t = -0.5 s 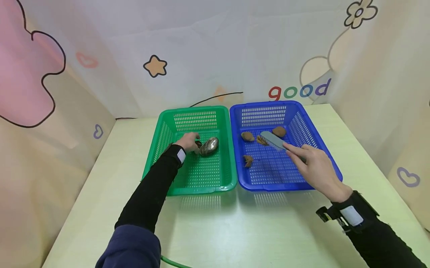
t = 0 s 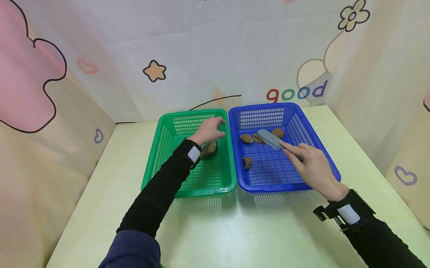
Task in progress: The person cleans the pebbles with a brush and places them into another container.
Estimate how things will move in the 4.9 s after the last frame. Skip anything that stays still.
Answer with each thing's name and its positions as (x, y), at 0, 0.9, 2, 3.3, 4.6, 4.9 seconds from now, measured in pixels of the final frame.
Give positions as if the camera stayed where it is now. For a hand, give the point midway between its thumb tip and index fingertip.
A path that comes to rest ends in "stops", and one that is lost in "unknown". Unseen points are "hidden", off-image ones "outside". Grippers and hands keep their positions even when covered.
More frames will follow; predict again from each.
grey-blue scrubbing brush: (277, 143) (280, 140) (310, 132) (320, 136) stops
brown mud clump: (259, 138) (258, 133) hidden (290, 178) stops
left hand: (228, 129) (263, 139) (281, 154) (283, 132) (279, 138) (279, 136)
right hand: (282, 148) (286, 144) (312, 137) (323, 142) (323, 141) unknown

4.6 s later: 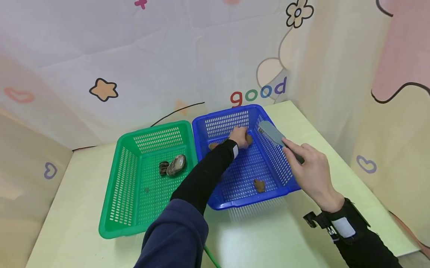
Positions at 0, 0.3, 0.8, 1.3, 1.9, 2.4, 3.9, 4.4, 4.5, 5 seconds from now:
grey-blue scrubbing brush: (278, 138) (278, 139) (277, 139) (275, 140) (274, 141) (273, 141) (263, 141) (257, 141) (256, 142) (249, 142)
round reddish-brown pebble: (248, 139) (248, 138) (248, 136) (248, 135) (251, 133) (252, 133) (236, 135) (230, 136) (229, 137) (224, 139)
left hand: (248, 141) (248, 139) (248, 138) (248, 136) (251, 136) (252, 136) (238, 137) (232, 138) (231, 139) (225, 140)

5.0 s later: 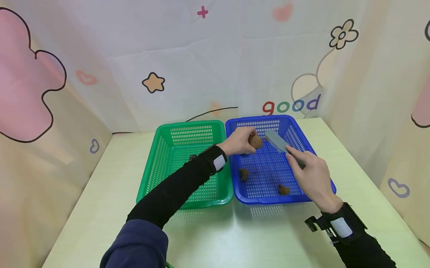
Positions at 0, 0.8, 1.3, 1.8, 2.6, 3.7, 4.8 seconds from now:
grey-blue scrubbing brush: (283, 147) (270, 149) (268, 145) (266, 149) (268, 146) (267, 149) (271, 146)
round reddish-brown pebble: (256, 141) (250, 141) (251, 142) (248, 141) (250, 142) (247, 140) (253, 143)
right hand: (286, 150) (272, 153) (270, 152) (269, 153) (270, 152) stops

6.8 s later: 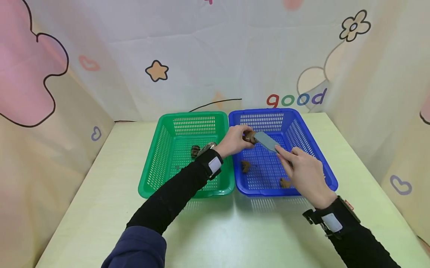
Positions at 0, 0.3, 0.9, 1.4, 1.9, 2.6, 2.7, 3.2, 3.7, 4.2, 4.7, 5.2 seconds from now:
grey-blue scrubbing brush: (273, 146) (272, 147) (284, 153) (281, 154) (280, 154) (274, 154) (274, 154) stops
round reddish-brown pebble: (249, 137) (249, 138) (246, 125) (242, 123) (238, 123) (220, 124) (217, 125) (201, 125) (190, 129) (185, 133) (185, 138) (185, 144)
brown mud clump: hidden hidden (264, 146) (261, 146) (259, 147) (255, 148) (255, 147) (252, 148) stops
left hand: (255, 138) (255, 139) (249, 126) (246, 123) (242, 124) (225, 125) (222, 125) (208, 126) (196, 128) (192, 133) (192, 137) (191, 146)
right hand: (274, 151) (276, 152) (286, 157) (283, 157) (281, 158) (277, 158) (276, 158) (274, 158) (273, 158) stops

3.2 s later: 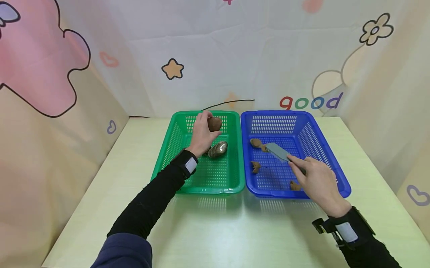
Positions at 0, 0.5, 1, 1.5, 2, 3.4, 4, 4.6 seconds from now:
grey-blue scrubbing brush: (285, 156) (284, 156) (284, 156) (285, 158) (285, 159) (284, 157) (281, 155) (297, 147)
round reddish-brown pebble: (214, 124) (202, 126) (197, 130) (196, 136) (196, 141) hidden hidden (196, 150)
brown mud clump: (264, 149) (264, 149) (264, 150) (265, 150) (265, 151) (263, 148) (260, 145) (275, 142)
left hand: (220, 125) (209, 127) (204, 131) (203, 136) (202, 144) (213, 141) (254, 139) (275, 144)
right hand: (286, 159) (286, 160) (286, 161) (286, 162) (287, 163) (287, 163) (285, 160) (301, 151)

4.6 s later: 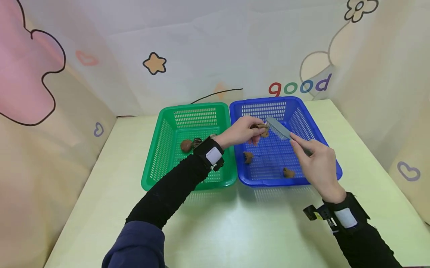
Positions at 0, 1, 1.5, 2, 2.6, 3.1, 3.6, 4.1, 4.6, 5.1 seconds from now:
grey-blue scrubbing brush: (286, 134) (316, 129) (316, 131) (316, 132) (315, 134) (314, 135) (308, 131) (301, 127) (288, 124) (271, 124)
oval mud-coated pebble: (248, 133) (248, 133) hidden hidden hidden hidden (266, 123) (261, 118) (255, 119) (252, 121)
brown mud clump: (264, 130) (270, 173) stops
left hand: (265, 133) (263, 129) (254, 132) (255, 139) (259, 130) (263, 127) (266, 127) (262, 123) (256, 122) (256, 121)
right hand: (290, 138) (317, 136) (319, 138) (320, 139) (319, 141) (318, 141) (312, 137) (304, 133) (291, 129) (274, 129)

